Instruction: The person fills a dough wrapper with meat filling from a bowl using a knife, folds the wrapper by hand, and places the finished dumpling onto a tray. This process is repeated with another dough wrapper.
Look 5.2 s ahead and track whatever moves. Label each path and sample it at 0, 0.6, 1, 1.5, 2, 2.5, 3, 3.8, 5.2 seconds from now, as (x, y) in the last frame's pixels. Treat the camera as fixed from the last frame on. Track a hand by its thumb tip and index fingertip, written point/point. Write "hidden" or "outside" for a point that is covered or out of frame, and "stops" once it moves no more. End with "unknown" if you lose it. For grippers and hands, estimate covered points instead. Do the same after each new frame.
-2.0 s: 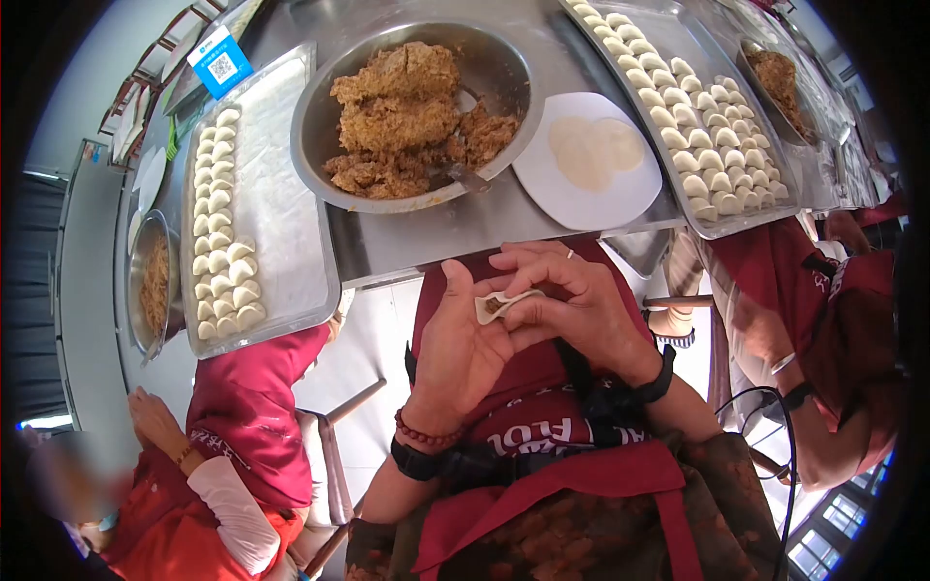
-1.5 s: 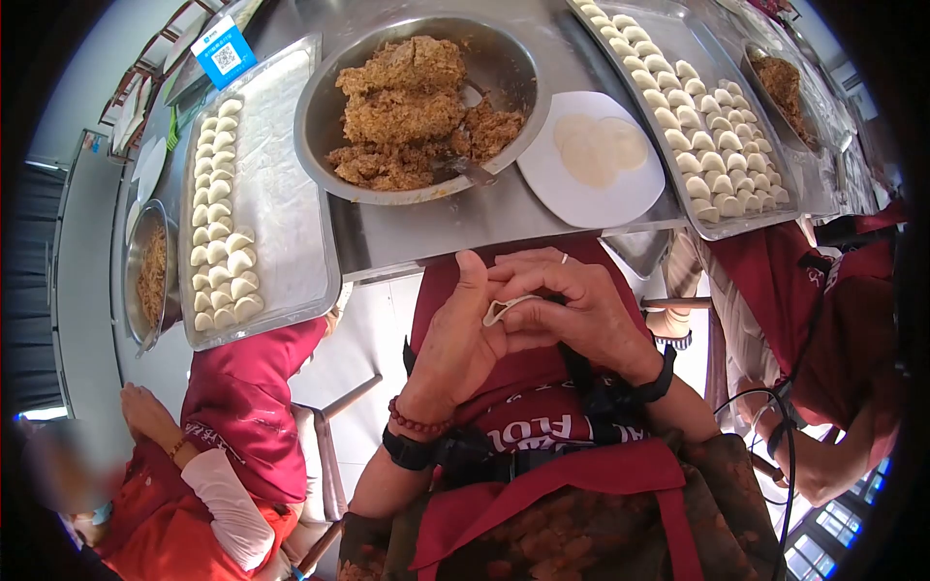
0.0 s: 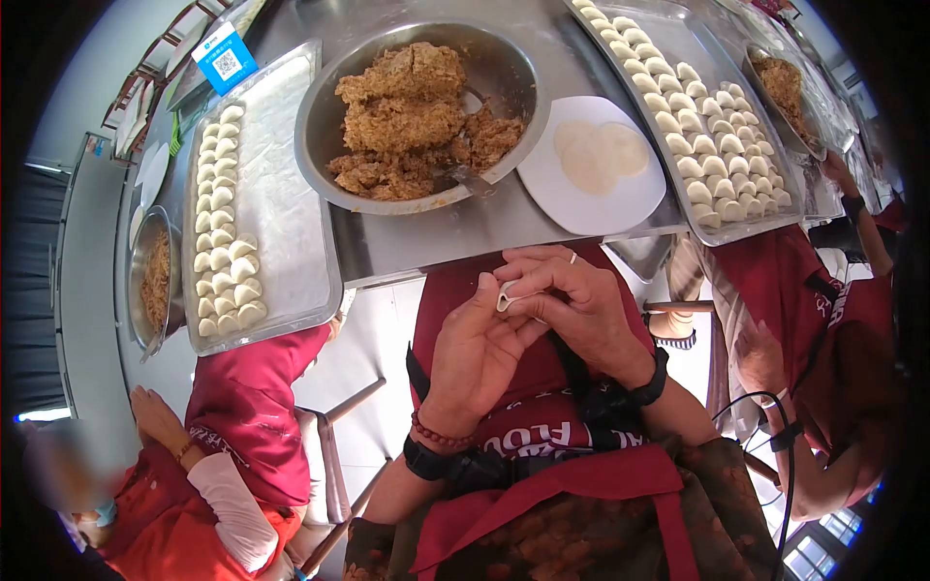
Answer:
white dough dumpling: (507, 299) (520, 300) (524, 309) (522, 307) (520, 304) (518, 302) (518, 307) (525, 294) (528, 309)
left hand: (479, 273)/(525, 271) (458, 271)/(531, 270) (464, 268)/(535, 266) (461, 268)/(536, 263) (453, 270)/(531, 265) (464, 271)/(530, 264) (466, 275)/(532, 263) (462, 275)/(522, 256) (473, 267)/(534, 264)
right hand: (521, 300)/(518, 286) (523, 302)/(511, 287) (520, 306)/(506, 288) (517, 313)/(508, 299) (523, 302)/(513, 289) (530, 298)/(518, 282) (529, 305)/(518, 286) (528, 309)/(520, 258) (533, 319)/(524, 301)

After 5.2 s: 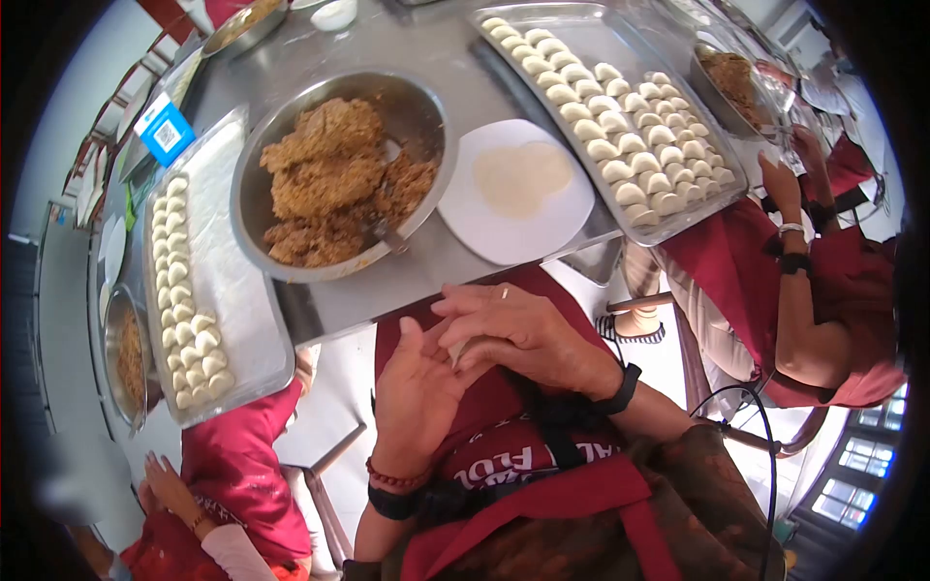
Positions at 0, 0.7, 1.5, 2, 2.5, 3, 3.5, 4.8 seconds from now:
white dough dumpling: (464, 349) (527, 171) (532, 18) (522, 22) stops
white dough dumpling: hidden hidden hidden hidden hidden hidden (533, 176) (371, 331)
left hand: (403, 318)/(464, 304) (420, 246)/(441, 243) (412, 258)/(432, 258) (422, 259)/(434, 257) (430, 238)/(434, 233) (433, 252)/(445, 248) (453, 274)/(476, 274) (349, 324)/(372, 300)
right hand: (468, 358)/(455, 343) (520, 152)/(508, 151) (527, 14)/(524, 13) (523, 16)/(517, 13) (526, 49)/(525, 48) (516, 194)/(527, 165) (528, 159)/(534, 157) (385, 267)/(387, 232)

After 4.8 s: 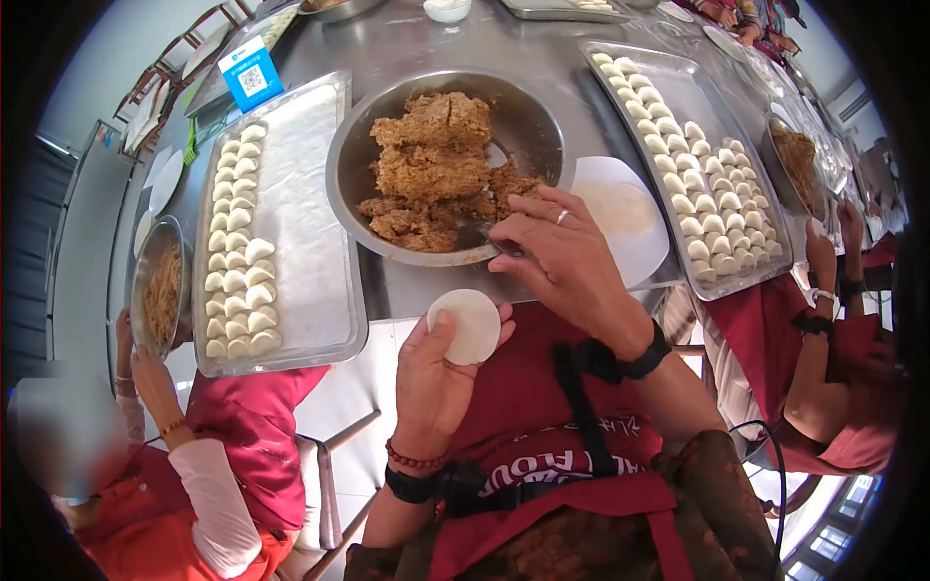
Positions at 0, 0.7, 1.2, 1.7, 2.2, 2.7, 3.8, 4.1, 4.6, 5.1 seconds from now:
white dough dumpling: (464, 325) (462, 316) (466, 296) (462, 294) (449, 298) (449, 301) (454, 315) (464, 316) (488, 320) (512, 331)
flat metal knife: (498, 241) (543, 181) (549, 196) (527, 215) (518, 248) (483, 308) (488, 248) (516, 228) (510, 238) (510, 238)
left hand: (446, 314)/(469, 295) (446, 304)/(467, 288) (429, 270)/(472, 263) (421, 267)/(456, 247) (394, 280)/(435, 251) (396, 285)/(444, 258) (395, 301)/(449, 285) (403, 302)/(462, 286) (425, 299)/(491, 281) (446, 305)/(511, 290)
right hand: (497, 268)/(506, 236) (583, 173)/(576, 165) (579, 171)/(572, 172) (554, 183)/(545, 194) (574, 216)/(550, 227) (528, 367)/(523, 346) (598, 315)/(591, 300) (542, 239)/(542, 227) (543, 327)/(548, 283) (543, 348)/(545, 334)

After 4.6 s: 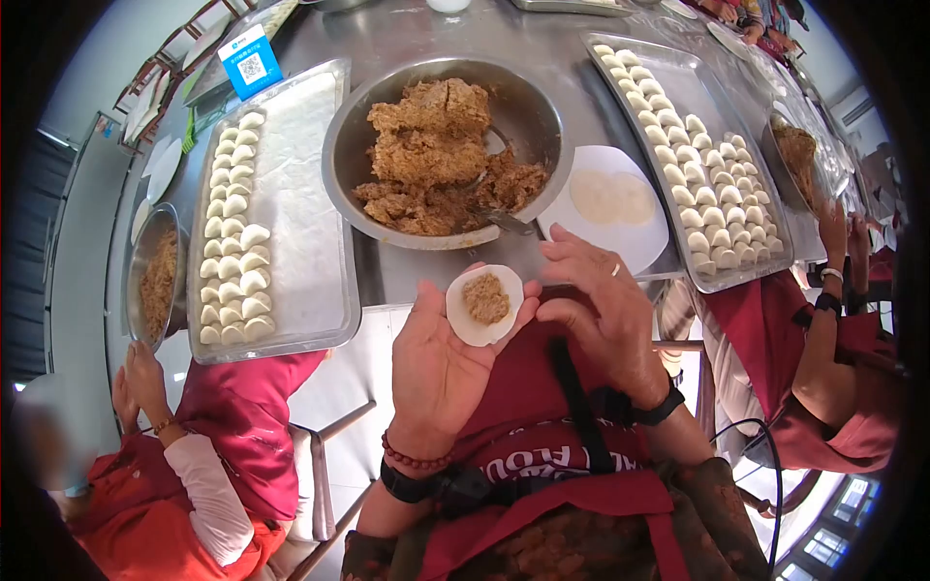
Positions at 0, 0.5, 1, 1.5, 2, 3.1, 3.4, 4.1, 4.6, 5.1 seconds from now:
white dough dumpling: (484, 304) (508, 315) (506, 313) (515, 313) (510, 314) (519, 308) (527, 306) (530, 322) (544, 316) (542, 340)
left hand: (419, 281)/(487, 265) (441, 288)/(507, 274) (441, 290)/(506, 276) (536, 332)/(519, 277) (534, 322)/(525, 280) (519, 319)/(515, 267) (521, 313)/(518, 265) (546, 322)/(526, 268) (545, 327)/(539, 280) (538, 328)/(547, 297)
right hand: (539, 312)/(545, 267) (540, 334)/(542, 319) (543, 325)/(543, 310) (540, 324)/(543, 312) (536, 313)/(534, 299) (552, 300)/(534, 288) (554, 304)/(540, 283) (558, 308)/(548, 292) (553, 321)/(548, 303) (549, 339)/(541, 323)

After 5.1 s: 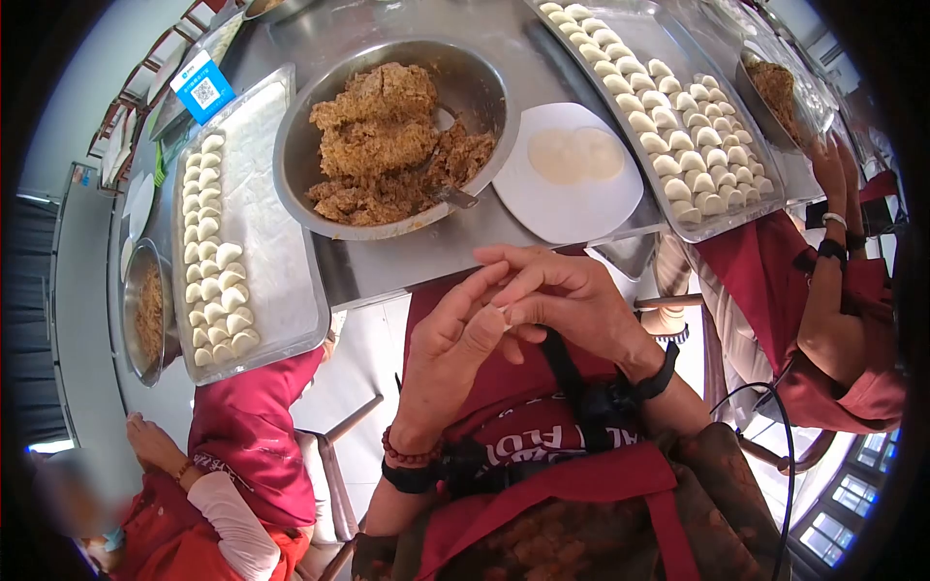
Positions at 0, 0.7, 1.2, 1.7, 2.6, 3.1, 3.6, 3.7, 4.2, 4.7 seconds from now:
white dough dumpling: (504, 317) (489, 325) (472, 318) (485, 328) (485, 315) (492, 312) (506, 309) (506, 303) (506, 308) (508, 311)
left hand: (493, 306)/(507, 270) (439, 288)/(511, 287) (423, 280)/(505, 271) (435, 275)/(514, 277) (458, 284)/(503, 272) (445, 280)/(501, 271) (462, 285)/(504, 276) (468, 286)/(509, 279) (438, 279)/(512, 275) (439, 280)/(514, 272)
right hand: (513, 315)/(501, 299) (500, 326)/(488, 304) (495, 316)/(493, 303) (494, 332)/(477, 306) (499, 316)/(493, 303) (498, 307)/(497, 298) (497, 306)/(493, 292) (495, 303)/(491, 287) (504, 305)/(489, 289) (506, 308)/(486, 297)

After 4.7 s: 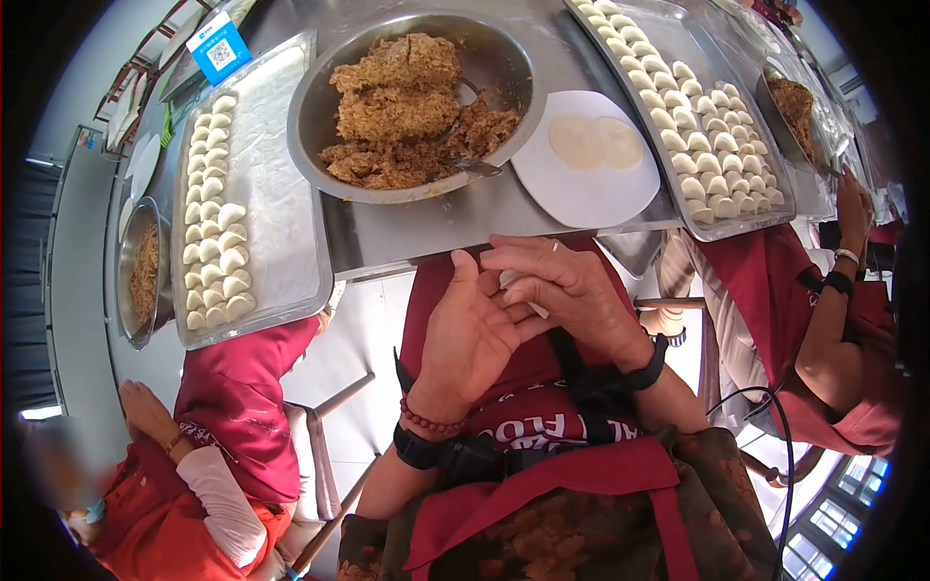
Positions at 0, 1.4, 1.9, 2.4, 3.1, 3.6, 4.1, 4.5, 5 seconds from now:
white dough dumpling: (520, 289) (506, 296) (510, 301) (510, 288) (505, 291) (508, 298) (516, 292) (570, 228) (663, 51)
left hand: (452, 250)/(530, 250) (460, 259)/(512, 249) (450, 261)/(521, 252) (460, 262)/(511, 244) (458, 261)/(510, 245) (460, 262)/(517, 262) (463, 245)/(528, 247) (482, 204)/(544, 224) (479, 186)/(486, 183)
right hand: (518, 286)/(500, 272) (519, 288)/(505, 275) (517, 295)/(503, 279) (518, 301)/(502, 254) (521, 293)/(505, 279) (515, 325)/(506, 311) (539, 288)/(528, 284) (584, 224)/(573, 216) (661, 41)/(654, 40)

